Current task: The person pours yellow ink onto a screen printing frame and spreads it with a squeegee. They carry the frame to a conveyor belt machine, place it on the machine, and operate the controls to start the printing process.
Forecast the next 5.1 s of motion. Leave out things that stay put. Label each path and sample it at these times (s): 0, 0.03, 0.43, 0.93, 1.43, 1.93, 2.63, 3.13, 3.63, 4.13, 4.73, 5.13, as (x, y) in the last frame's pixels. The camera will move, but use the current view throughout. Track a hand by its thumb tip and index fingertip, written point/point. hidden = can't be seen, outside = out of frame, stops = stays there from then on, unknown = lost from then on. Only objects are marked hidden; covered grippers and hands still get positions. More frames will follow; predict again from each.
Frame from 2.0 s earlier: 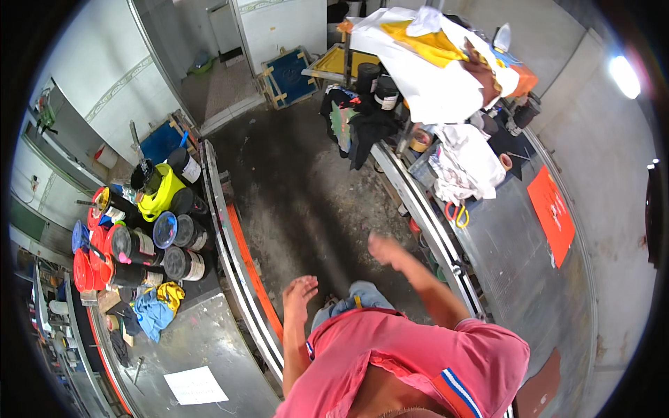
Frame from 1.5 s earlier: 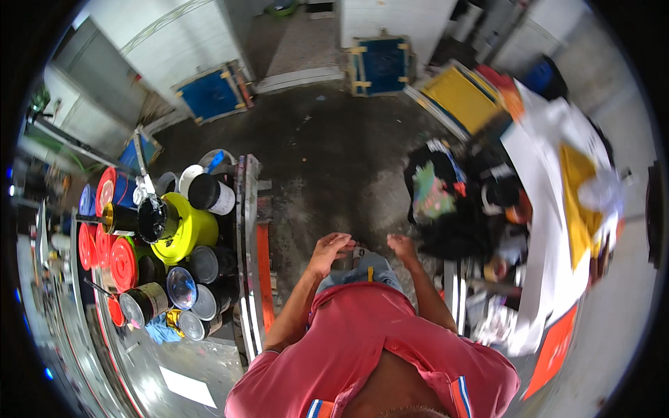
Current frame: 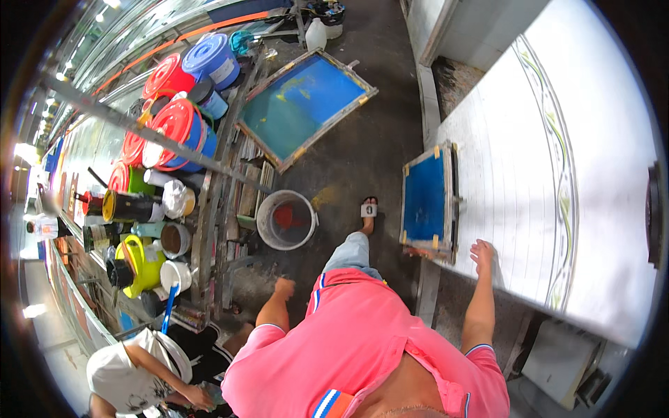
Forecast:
blue-green screen printing frame with yellow smears: (305, 108) (305, 108) (305, 108) (306, 102) (325, 102) (352, 35) outside outside outside outside outside outside
left hand: (297, 282)/(296, 287) (305, 280)/(303, 285) (350, 155)/(351, 159) (338, 119)/(348, 133) (362, 130)/(372, 139) (367, 52)/(376, 64) outside outside outside outside outside outside
right hand: (476, 243)/(474, 242) (474, 234)/(472, 234) (438, 188)/(440, 196) (430, 73)/(430, 78) (421, 47)/(424, 53) (389, 7)/(392, 13) outside outside outside outside outside outside

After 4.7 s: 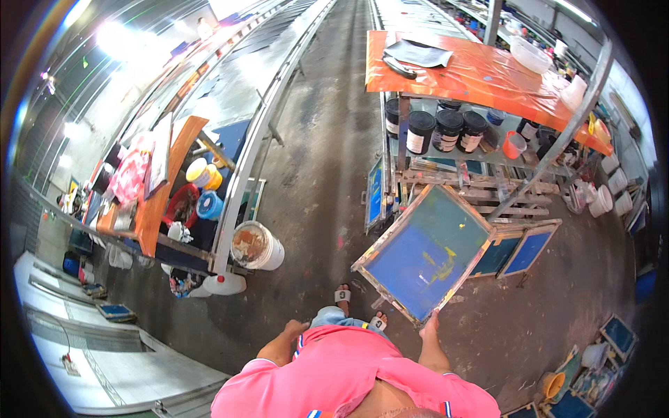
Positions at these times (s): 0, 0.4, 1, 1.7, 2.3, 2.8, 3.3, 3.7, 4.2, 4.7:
pale tub with dull yellow lid: (199, 171) (199, 171) (199, 171) (199, 171) (199, 171) (199, 171) (200, 167) (203, 170) (201, 174) (196, 196)
left hand: (309, 323)/(301, 331) (309, 335)/(304, 335) (299, 318)/(301, 319) (287, 328)/(290, 328) (275, 293)/(278, 295) unknown
right hand: (437, 309)/(428, 312) (438, 306)/(432, 310) (399, 278)/(410, 278) (320, 248)/(326, 246) (319, 218)/(326, 221) (277, 213)/(282, 217) (212, 180)/(209, 159) (207, 177)/(206, 163) (201, 184)/(198, 166) (209, 204)/(198, 188)

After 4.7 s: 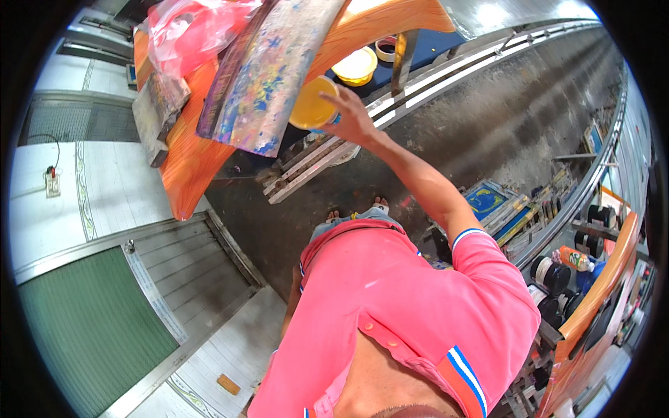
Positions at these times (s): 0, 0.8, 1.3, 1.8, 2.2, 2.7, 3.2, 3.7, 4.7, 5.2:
bright yellow ink tub: (355, 69) (355, 73) (396, 147) (361, 277) (356, 335) (373, 358) (379, 366) (388, 378) (384, 406) outside
clear ink-smeared tub lid: (354, 63) (354, 69) (401, 149) (360, 280) (357, 338) (376, 361) (382, 355) (349, 317) (338, 307) (358, 317)
right hand: (324, 122)/(326, 89) (361, 73)/(363, 70) (405, 156)/(400, 143) (393, 304)/(382, 276) (374, 341)/(372, 323) (386, 358)/(384, 346) (395, 370)/(394, 358) (396, 387)/(403, 367) (391, 412)/(401, 399) outside/(419, 414)

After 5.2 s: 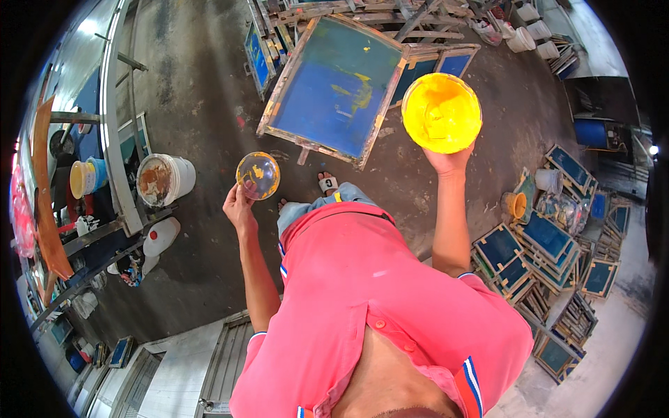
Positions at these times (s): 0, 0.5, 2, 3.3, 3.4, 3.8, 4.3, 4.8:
bright yellow ink tub: (441, 113) (407, 106) (364, 100) (391, 13) (332, 103) (325, 108) (359, 27) (327, 100)
clear ink-smeared tub lid: (257, 176) (267, 190) (262, 223) (257, 225) (262, 226) (247, 224) stops
left hand: (238, 186)/(241, 181) (250, 201)/(252, 196) (252, 238)/(253, 233) (248, 239)/(249, 235) (251, 240)/(251, 235) (239, 239)/(240, 234) stops
right hand: (469, 119)/(441, 98) (440, 110)/(413, 93) (369, 69)/(358, 78) (392, 21)/outside (349, 87)/(354, 67) (332, 90)/(323, 91) (363, 39)/(360, 15) (330, 81)/(328, 83)

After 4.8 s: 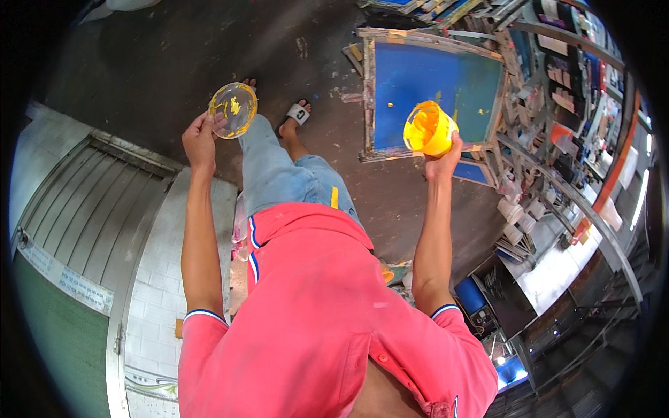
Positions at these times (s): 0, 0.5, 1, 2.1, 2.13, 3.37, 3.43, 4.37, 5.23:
bright yellow ink tub: (431, 131) (516, 180) (417, 151) (431, 156) (428, 153) (402, 122) (399, 118) (438, 132) hidden
clear ink-smeared tub lid: (232, 111) (238, 113) (243, 123) (251, 127) (252, 128) (253, 129) (251, 129) (424, 112) hidden
left hand: (209, 115)/(215, 110) (214, 117)/(219, 112) (217, 125)/(223, 120) (226, 129)/(231, 124) (226, 129)/(231, 124) (227, 132)/(231, 127) (226, 131)/(230, 127) (365, 98)/(367, 90) unknown
right hand: (458, 133)/(448, 124) (501, 181)/(524, 180) (437, 152)/(429, 145) (448, 166)/(447, 154) (445, 165)/(444, 154) (422, 114)/(408, 113) (422, 112)/(407, 109) (463, 137)/(447, 106) outside

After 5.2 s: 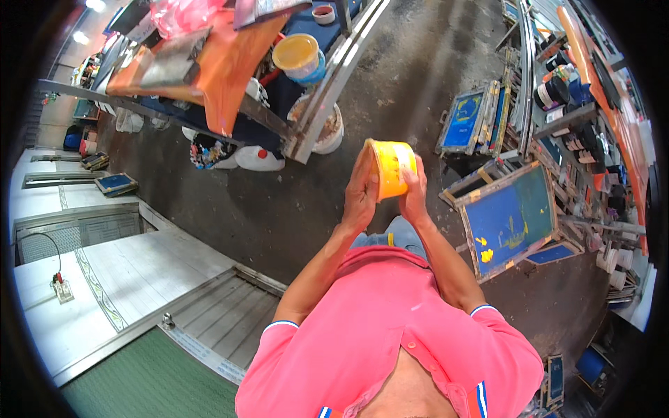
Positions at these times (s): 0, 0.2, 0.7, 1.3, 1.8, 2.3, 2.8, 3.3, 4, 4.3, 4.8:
blue-green screen printing frame with yellow smears: (509, 220) (509, 220) (509, 220) (509, 220) (509, 220) (509, 220) (506, 217) (535, 282) (582, 307) (595, 314) (606, 326)
bright yellow ink tub: (392, 169) (377, 151) (377, 85) (328, 42) (303, 34) (303, 34) (303, 34) hidden hidden hidden hidden
clear ink-smeared tub lid: (371, 169) (367, 148) (378, 79) (328, 36) (303, 30) (303, 30) (303, 30) hidden hidden hidden hidden
left hand: (377, 175)/(371, 148) (381, 157)/(368, 128) (360, 86)/(361, 90) (318, 96)/(330, 99) (331, 153)/(341, 157) (433, 172)/(422, 178) (464, 188)/(441, 182) (493, 272)/(475, 278) (569, 305)/(563, 311) (598, 306)/(592, 307) (614, 319)/(609, 328)
right hand: (408, 165)/(401, 147) (403, 147)/(386, 137) (387, 68)/(372, 82) (344, 36)/(337, 51) (367, 56)/(364, 64) (487, 298)/(482, 296) (498, 354)/(492, 352) (488, 376)/(482, 378) (579, 344)/(576, 340) (592, 345)/(588, 340) (601, 356)/(600, 350)

